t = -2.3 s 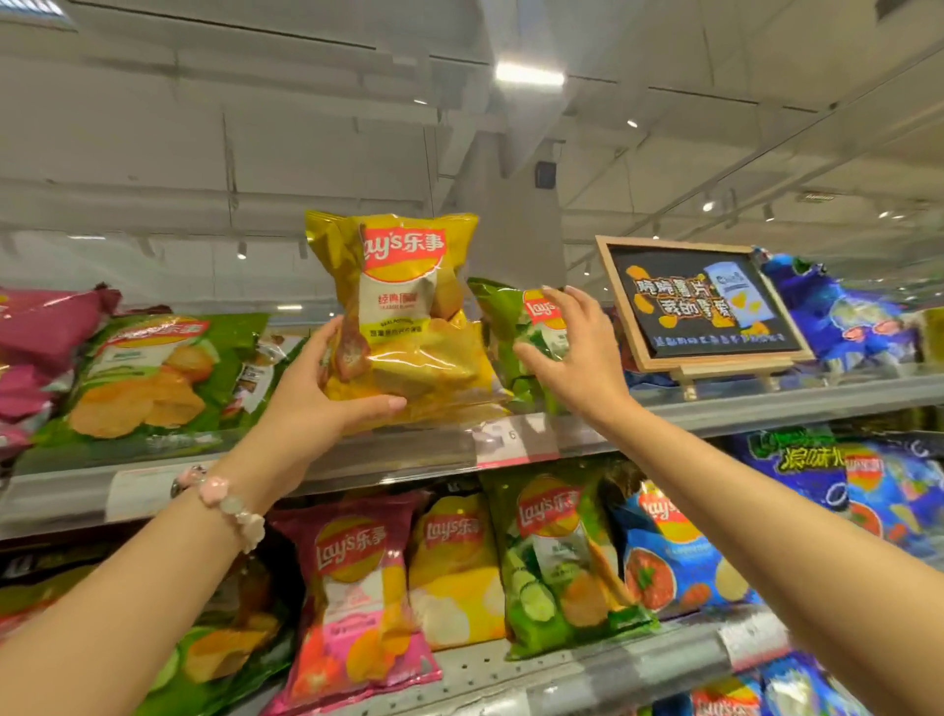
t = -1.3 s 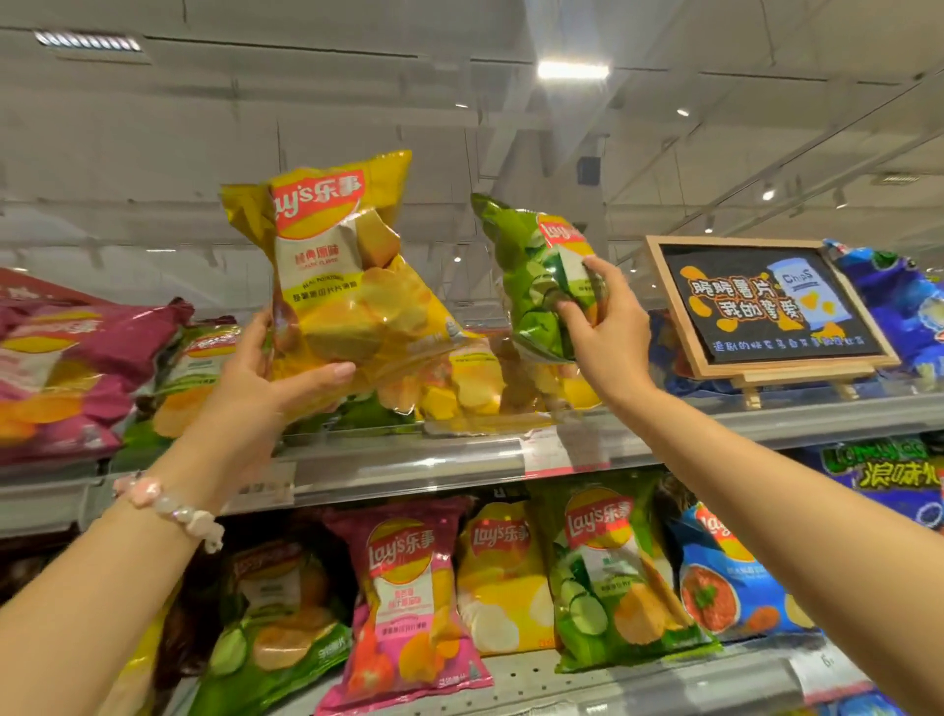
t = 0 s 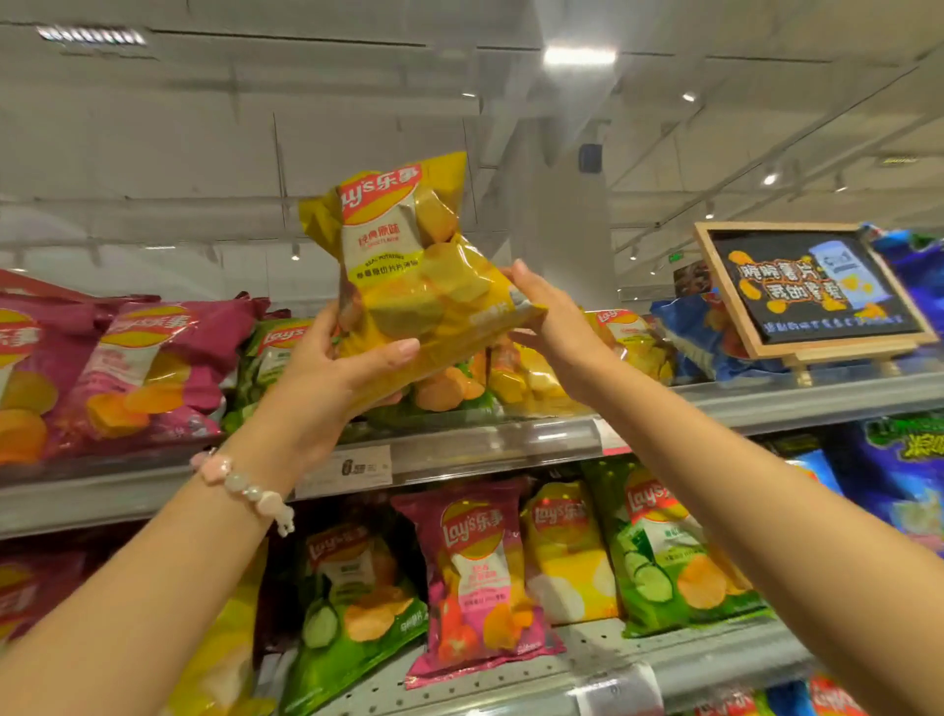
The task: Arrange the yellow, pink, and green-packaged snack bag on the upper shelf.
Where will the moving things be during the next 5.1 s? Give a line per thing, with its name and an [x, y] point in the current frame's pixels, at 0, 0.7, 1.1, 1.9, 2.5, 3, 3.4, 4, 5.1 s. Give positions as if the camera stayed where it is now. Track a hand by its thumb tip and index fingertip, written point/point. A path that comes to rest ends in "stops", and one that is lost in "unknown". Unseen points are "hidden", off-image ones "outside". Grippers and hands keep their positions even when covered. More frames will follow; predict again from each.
yellow Lay's chip bag: [406, 278] [588, 264] [620, 310] [630, 343] [641, 332] stops
green cucumber Lay's chip bag: [671, 543] [671, 543] [671, 543] [671, 543] [671, 543] [663, 537] [649, 528] [608, 536] [483, 549]
pink Lay's chip bag: [478, 579] [478, 579] [478, 579] [478, 579] [478, 579] [478, 579] [478, 579] [477, 567] [346, 577]
left hand: [416, 346]/[384, 290] [639, 350]/[566, 271] [631, 421]/[565, 340] [637, 439]/[592, 384] outside/[556, 559] outside/[553, 568] outside/[551, 566] [517, 607]/[417, 551] [360, 614]/[271, 526]
right hand: [511, 265]/[484, 284] [621, 292]/[668, 219] [669, 307]/[693, 256] [699, 362]/[706, 319] [677, 568]/[710, 489] [677, 569]/[692, 504] [663, 566]/[683, 499] [621, 566]/[645, 502] [485, 575]/[515, 522]

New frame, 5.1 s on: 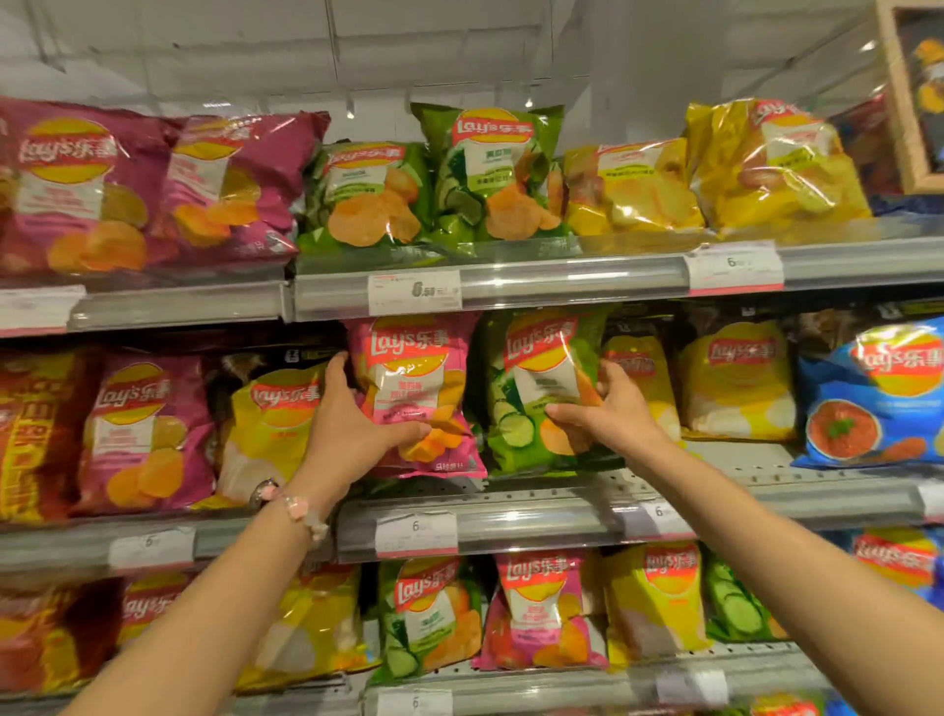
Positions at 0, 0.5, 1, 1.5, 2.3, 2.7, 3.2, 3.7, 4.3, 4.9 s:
green cucumber Lay's chip bag: [543, 390] [524, 409] [493, 395] stops
pink Lay's chip bag: [416, 396] [379, 420] [424, 405] [477, 417] [451, 404] [390, 407] [268, 419] [531, 478] stops
yellow Lay's chip bag with black top: [273, 428] [273, 428] [273, 428] [273, 428] [289, 405] [235, 423] [171, 428] [234, 432] [399, 465] [596, 417]
left hand: [430, 425]/[348, 348] [406, 464]/[349, 369] [458, 456]/[383, 371] [343, 442]/[306, 418] [323, 433]/[233, 378] [253, 460]/[164, 373] [186, 469]/[96, 377] [245, 482]/[163, 383] [370, 466]/[392, 430] [611, 419]/[583, 400]
right hand: [544, 409]/[577, 368] [517, 421]/[572, 387] [434, 421]/[492, 347] [486, 422]/[500, 385] [457, 412]/[478, 378] [394, 407]/[429, 375] [286, 423]/[323, 402] [194, 421]/[318, 379] [395, 468]/[423, 424] [571, 486]/[673, 356]

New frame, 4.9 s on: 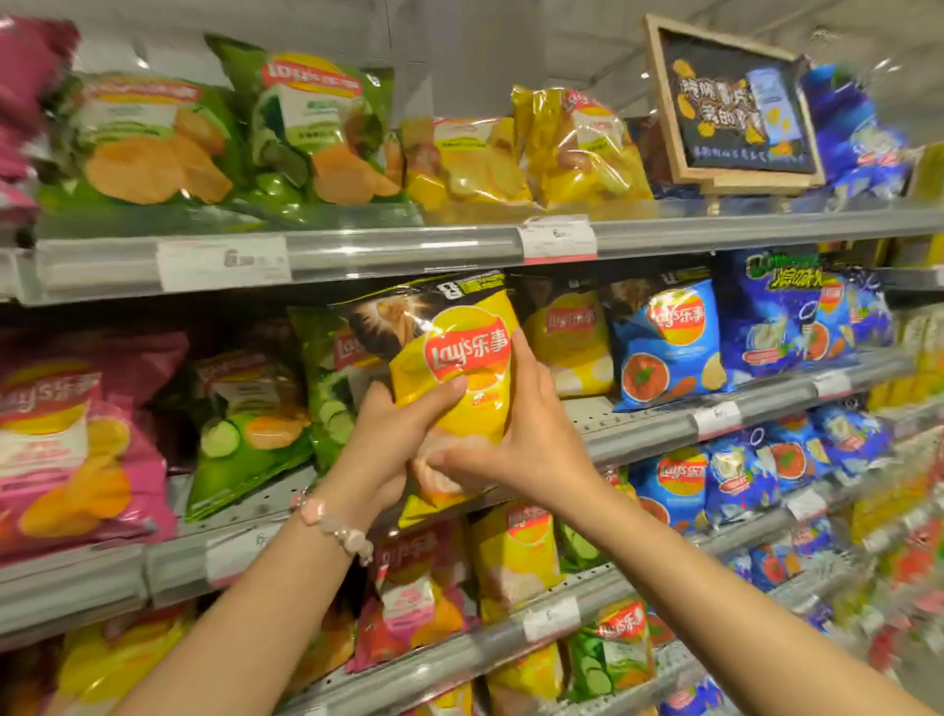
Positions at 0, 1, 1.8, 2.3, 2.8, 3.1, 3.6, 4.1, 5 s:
yellow Lay's chip bag with black top: [450, 387] [564, 357] stops
green cucumber Lay's chip bag: [600, 514] [600, 514] [600, 514] [601, 512] [604, 511] [617, 504] [597, 531] [586, 551] [525, 581]
pink Lay's chip bag: [413, 590] [413, 590] [413, 590] [413, 590] [413, 590] [413, 590] [413, 590] [420, 580] [359, 637]
left hand: [464, 386]/[438, 372] [520, 494]/[511, 431] [548, 563]/[553, 528] [490, 614]/[513, 540] [489, 604]/[509, 557] [496, 611]/[518, 561] [469, 592]/[389, 552] [453, 577]/[366, 553] [405, 649]/[299, 607]
right hand: [430, 458]/[514, 320] [570, 387]/[595, 332] [621, 480]/[616, 463] [605, 526]/[635, 472] [609, 513]/[627, 514] [626, 501]/[655, 514] [608, 537]/[621, 547] [598, 568]/[614, 573] [533, 596]/[567, 612]

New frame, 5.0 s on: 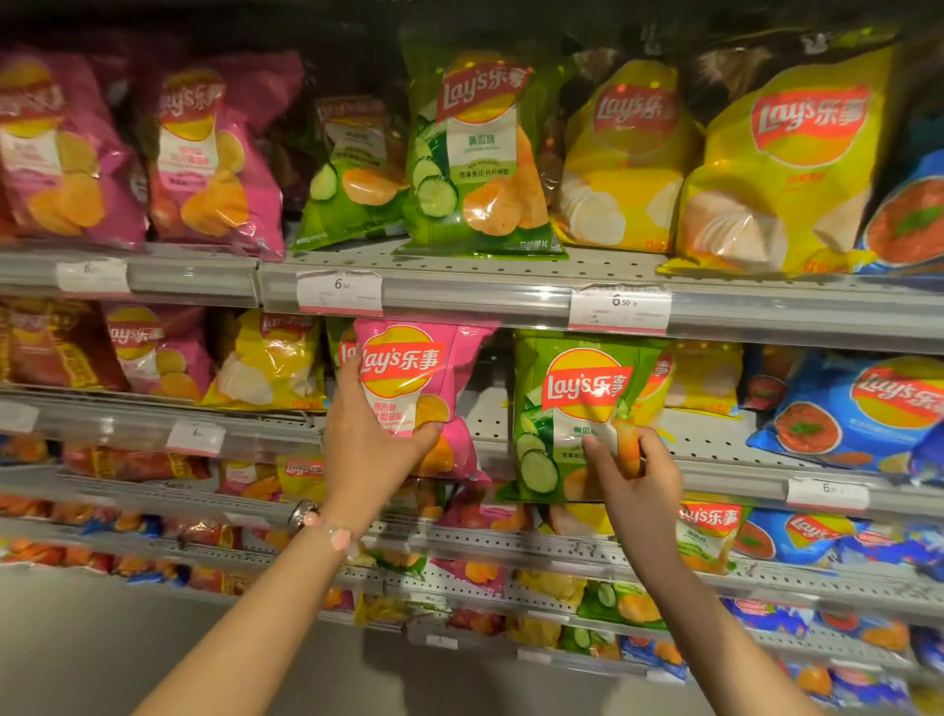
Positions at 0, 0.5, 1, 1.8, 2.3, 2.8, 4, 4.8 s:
green cucumber Lay's chip bag: [581, 419] [486, 381] stops
pink Lay's chip bag: [410, 399] [324, 397] [303, 394] [309, 411] [347, 422] [335, 424] [295, 353] [289, 370]
yellow Lay's chip bag with black top: [268, 360] [268, 360] [268, 360] [268, 360] [282, 357] [256, 364] [143, 421] [368, 422]
left hand: [442, 424]/[364, 353] [360, 428]/[297, 358] [343, 426]/[289, 352] [284, 477]/[277, 380] [275, 383]/[235, 348] [236, 389]/[213, 358] [101, 477]/[73, 431] [306, 482]/[312, 420]
right hand: [589, 438]/[618, 467] [499, 383]/[520, 397] [491, 391]/[526, 375] [299, 433]/[355, 399] [325, 433]/[373, 404] [308, 434]/[352, 400] [266, 348]/[305, 336] [303, 438]/[382, 405]

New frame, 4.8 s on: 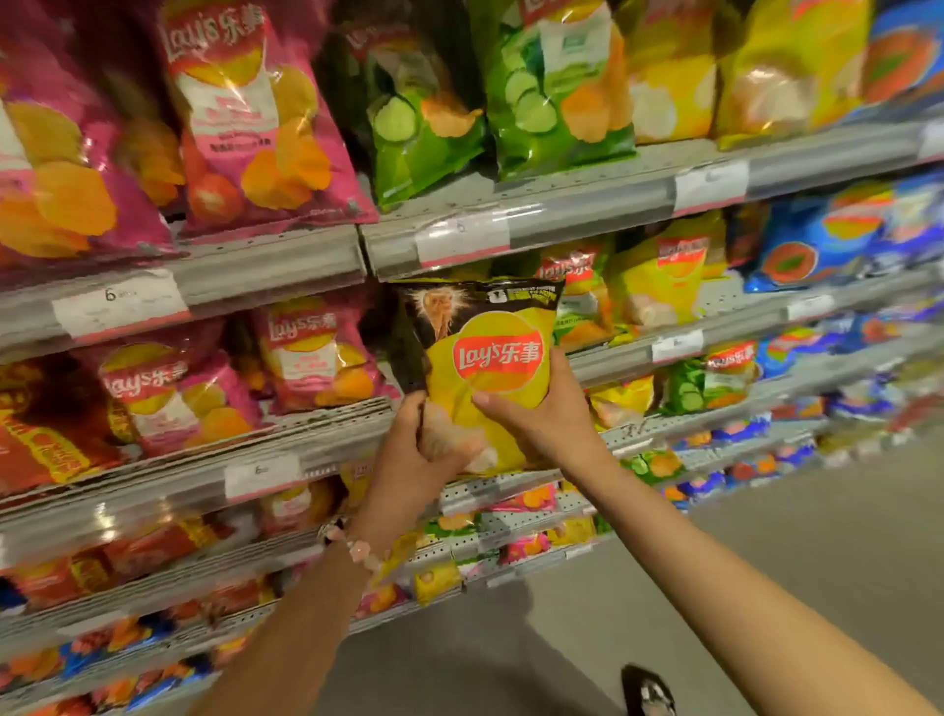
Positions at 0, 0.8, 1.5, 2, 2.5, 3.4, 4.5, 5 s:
yellow Lay's chip bag with black top: [490, 372] [788, 276] [711, 270] [720, 260] stops
green cucumber Lay's chip bag: [711, 378] [711, 378] [711, 378] [711, 378] [714, 373] [705, 396] [654, 415] [665, 411]
pink Lay's chip bag: [569, 421] [569, 421] [569, 421] [569, 421] [569, 421] [569, 421] [561, 431] [559, 446]
left hand: [480, 443]/[435, 390] [643, 355]/[646, 269] [615, 303]/[624, 273] [619, 377]/[645, 330] [627, 452]/[628, 409] [612, 451]/[589, 428] [587, 438]/[529, 422] [577, 473]/[536, 452]
right hand: [473, 398]/[519, 344] [811, 274]/[837, 257] [750, 253]/[765, 233] [754, 279]/[791, 249] [722, 389]/[754, 358] [711, 394]/[718, 386] [655, 421]/[673, 409] [658, 419]/[675, 413]

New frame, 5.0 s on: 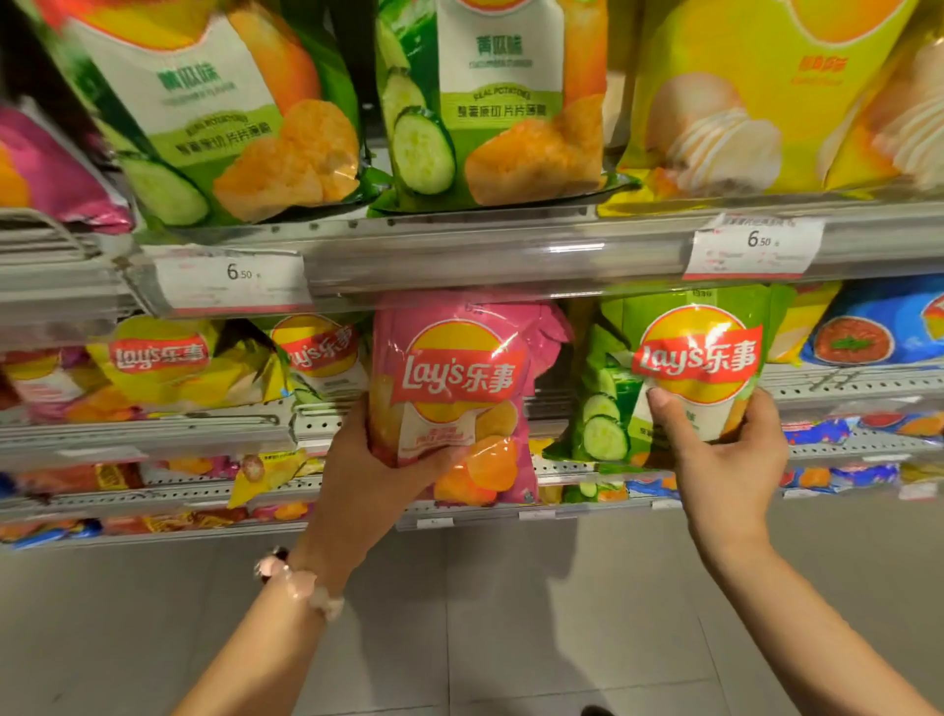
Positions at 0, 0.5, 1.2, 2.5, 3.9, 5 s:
green cucumber Lay's chip bag: [681, 376] [541, 345] [503, 339] [460, 346] stops
pink Lay's chip bag: [460, 396] [286, 433] [142, 465] [235, 441] [92, 388] [88, 346]
yellow Lay's chip bag with black top: [177, 363] [177, 363] [177, 363] [212, 360] [36, 490] [159, 459]
left hand: [463, 454]/[414, 397] [334, 499]/[286, 440] [224, 512]/[197, 455] [194, 372]/[172, 335] outside [74, 508]/[104, 459]
right hand: [660, 389]/[699, 385] [536, 316]/[571, 310] [499, 341]/[550, 319] [294, 482]/[304, 452] [177, 375]/[195, 357] [177, 406]/[203, 390]

